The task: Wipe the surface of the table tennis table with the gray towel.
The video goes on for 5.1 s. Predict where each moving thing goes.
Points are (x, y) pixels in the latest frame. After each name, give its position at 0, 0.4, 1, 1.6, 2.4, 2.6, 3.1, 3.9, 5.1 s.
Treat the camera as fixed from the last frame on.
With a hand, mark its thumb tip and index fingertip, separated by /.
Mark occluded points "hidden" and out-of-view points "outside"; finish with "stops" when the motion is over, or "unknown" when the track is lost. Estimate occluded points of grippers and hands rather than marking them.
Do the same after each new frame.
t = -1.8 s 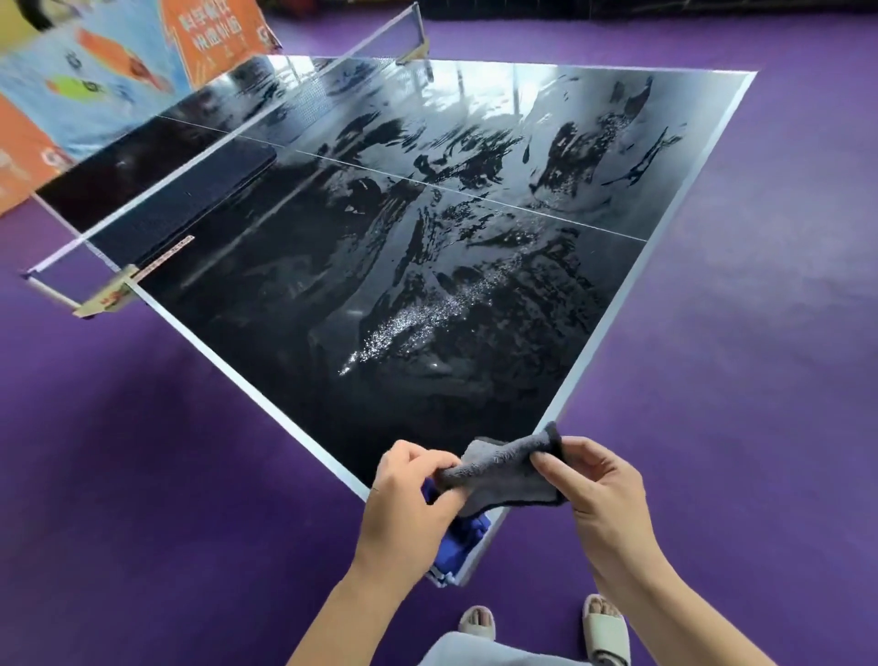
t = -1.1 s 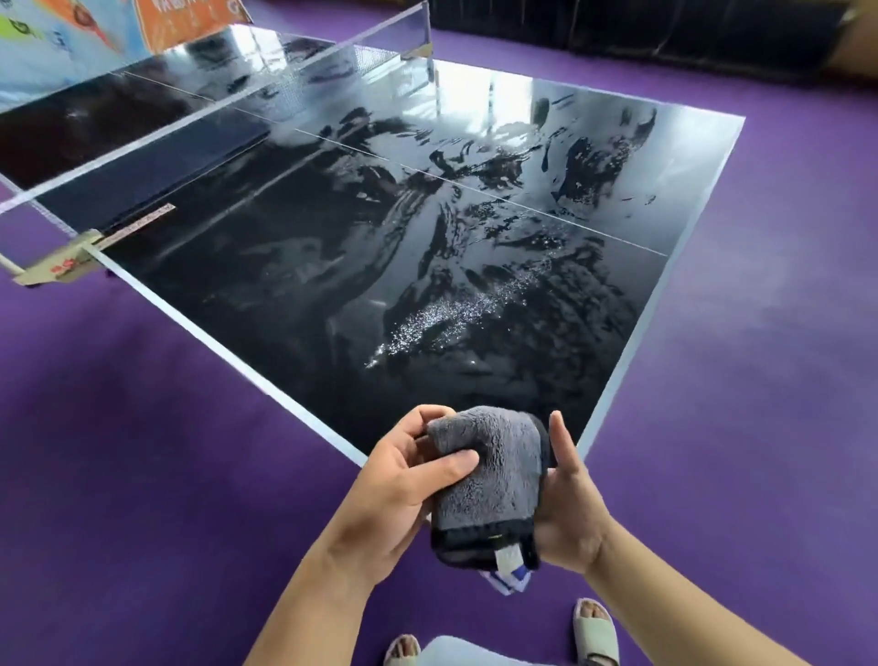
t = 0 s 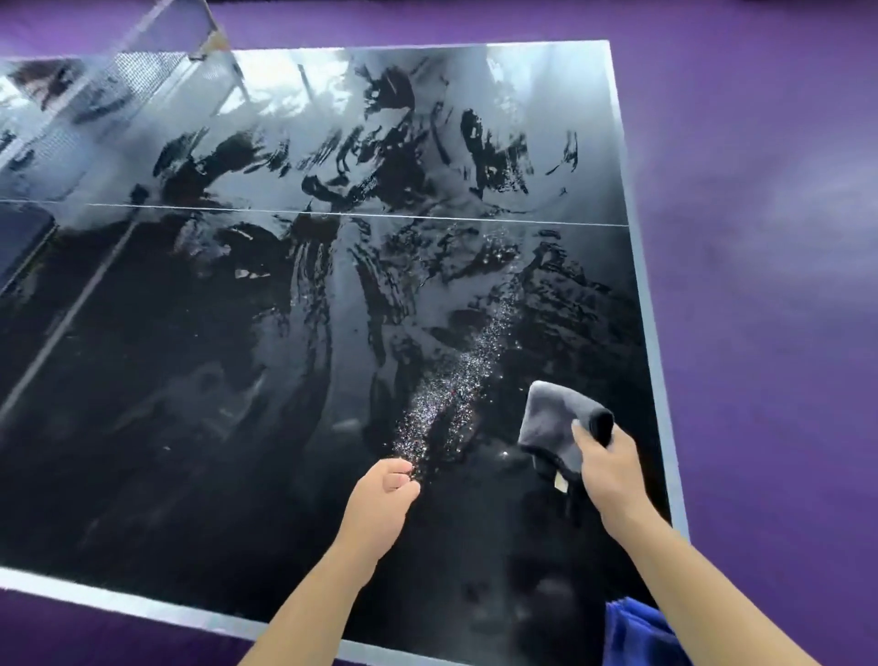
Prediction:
gray towel: (562, 427) (471, 414) (108, 443) (10, 290) (46, 237) (13, 278) outside outside (35, 301)
left hand: (415, 487)/(416, 470) (338, 495)/(342, 473) (10, 491)/(21, 467) outside outside outside outside outside outside
right hand: (575, 422)/(564, 415) (472, 408)/(466, 402) (108, 420)/(111, 427) outside/(11, 277) (19, 260)/(34, 242) outside outside outside (11, 326)/(25, 307)

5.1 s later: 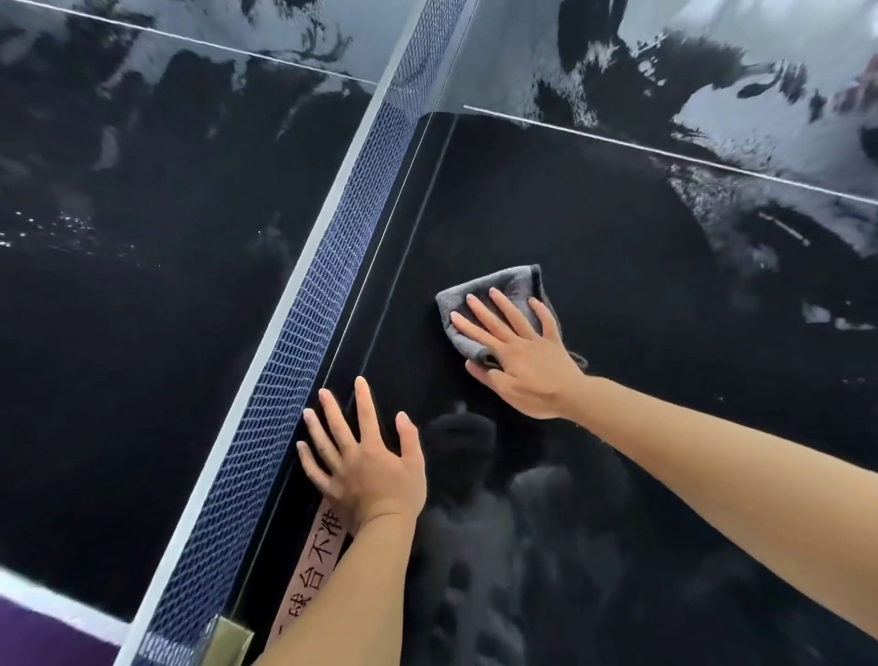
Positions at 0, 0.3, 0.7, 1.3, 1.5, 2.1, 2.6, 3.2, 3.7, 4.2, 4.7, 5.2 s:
gray towel: (497, 314) (481, 493) outside (744, 628) (844, 536) (751, 187) (615, 257) (567, 564) outside outside outside (848, 220)
left hand: (398, 420)/(355, 385) (400, 419)/(359, 382) (398, 418)/(360, 383) (452, 456)/(441, 401) (484, 399)/(458, 351) (483, 397)/(457, 348) (482, 393)/(455, 344) (483, 392)/(456, 344) (484, 418)/(467, 360) (511, 522)/(529, 459) (569, 416)/(536, 364) (562, 414)/(531, 362)
right hand: (472, 358)/(457, 313) (452, 551)/(434, 491) outside (788, 624)/(744, 590) outside/(861, 496) (690, 195)/(706, 168) (593, 302)/(567, 272) (551, 627)/(516, 578) outside outside outside (771, 224)/(788, 197)

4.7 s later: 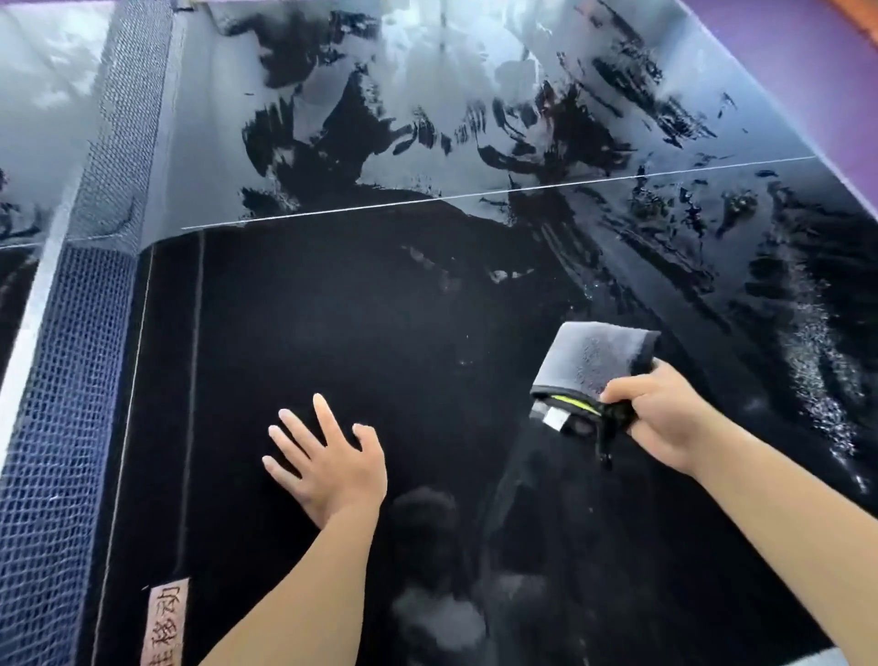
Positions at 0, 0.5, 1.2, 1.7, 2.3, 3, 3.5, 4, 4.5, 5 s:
gray towel: (590, 371) (486, 208) (453, 429) outside (690, 617) (602, 233) (471, 211) (543, 394) outside (708, 583)
left hand: (355, 430)/(313, 403) (356, 432)/(316, 403) (355, 425)/(314, 397) (361, 472)/(335, 427) (454, 453)/(425, 415) (453, 406)/(413, 383) (450, 407)/(410, 385) (451, 401)/(412, 378) (476, 421)/(435, 382) (526, 426)/(486, 383)
right hand: (603, 407)/(582, 366) (446, 228)/(451, 206) (444, 482)/(413, 452) outside (735, 598)/(679, 574) (571, 252)/(578, 228) (460, 242)/(446, 217) (537, 440)/(511, 398) outside (734, 577)/(692, 556)

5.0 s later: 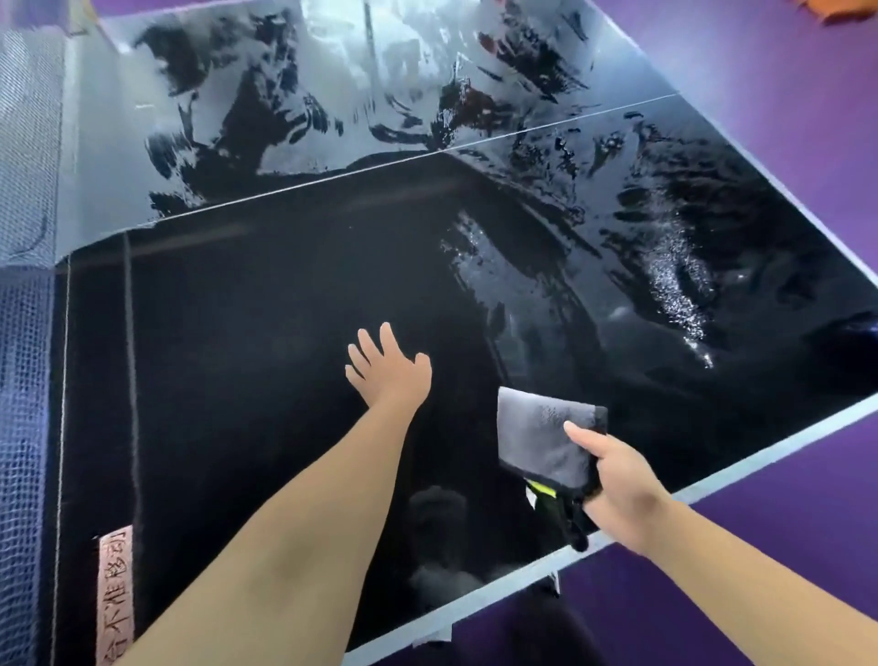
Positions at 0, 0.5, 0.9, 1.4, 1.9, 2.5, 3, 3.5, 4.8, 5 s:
gray towel: (549, 442) (573, 225) (457, 149) (450, 214) (529, 406) (581, 564) (625, 295) (528, 129) (647, 532) (692, 472)
left hand: (417, 355)/(381, 326) (425, 314)/(385, 303) (426, 322)/(386, 312) (425, 313)/(383, 303) (426, 319)/(387, 307) (437, 355)/(413, 324) (466, 327)/(430, 316) (465, 332)/(426, 321) (520, 360)/(478, 333) (569, 385)/(531, 355)
right hand: (564, 432)/(539, 426) (550, 234)/(554, 227) (436, 171)/(434, 150) (447, 247)/(426, 225) (521, 447)/(496, 412) (599, 520)/(566, 539) (629, 302)/(612, 295) (516, 139)/(518, 134) (668, 539)/(643, 538) (700, 437)/(683, 452)

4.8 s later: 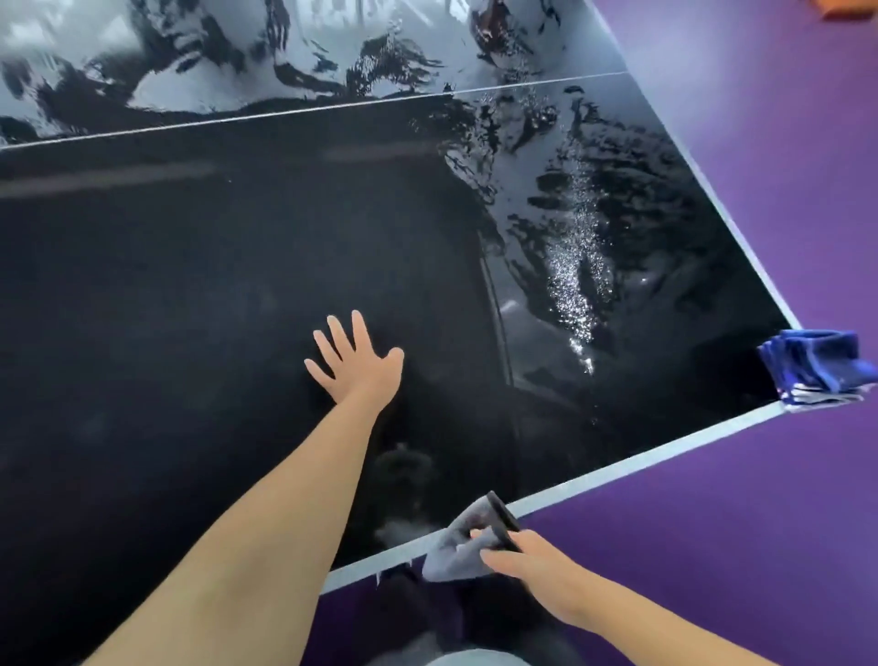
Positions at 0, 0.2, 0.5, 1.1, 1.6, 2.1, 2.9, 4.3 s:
gray towel: (466, 541) (521, 484) (581, 276) (565, 51) (460, 85) (479, 205) (556, 555) (644, 118)
left hand: (390, 348)/(350, 314) (434, 379)/(401, 344) (445, 364)/(407, 343) (433, 297)/(391, 288) (431, 300)/(389, 291) (429, 293)/(386, 284) (459, 444)/(442, 408) (484, 245)/(443, 242)
right hand: (483, 551)/(462, 546) (530, 450)/(524, 461) (602, 249)/(576, 259) (562, 47)/(555, 50) (447, 102)/(451, 105) (476, 242)/(455, 220) (565, 576)/(547, 576) (613, 118)/(623, 111)

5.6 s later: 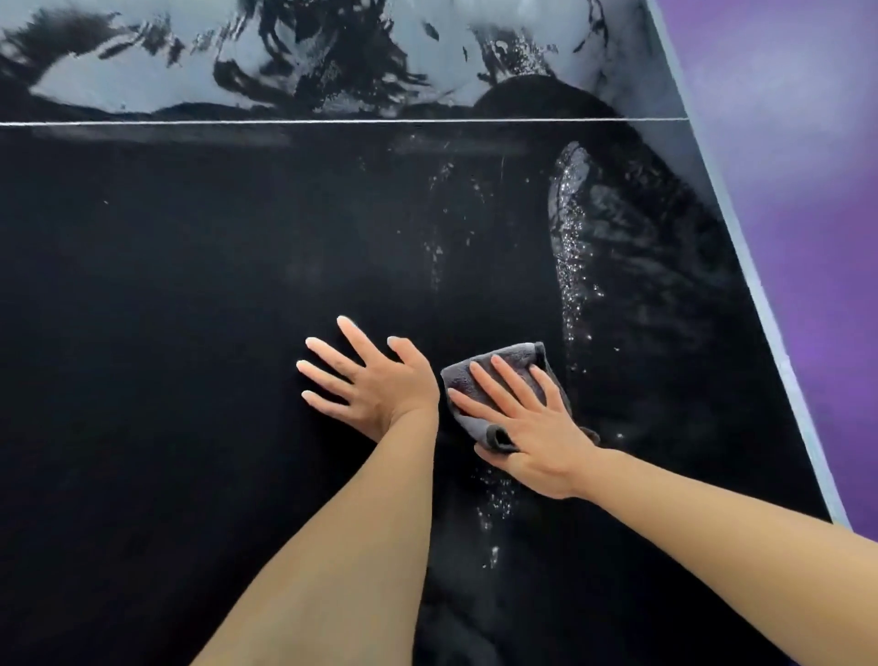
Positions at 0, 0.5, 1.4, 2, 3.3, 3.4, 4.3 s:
gray towel: (501, 391) outside outside (630, 308) (503, 555) (505, 610) (819, 537)
left hand: (392, 344)/(343, 326) (364, 486)/(360, 430) outside/(512, 603) (366, 407)/(310, 385) (380, 406)/(315, 381) (392, 419)/(341, 378) (482, 447)/(458, 400)
right hand: (477, 443)/(456, 388) outside outside (627, 340)/(635, 319) (502, 610)/(472, 565) (509, 665)/(475, 613) (840, 519)/(804, 500)

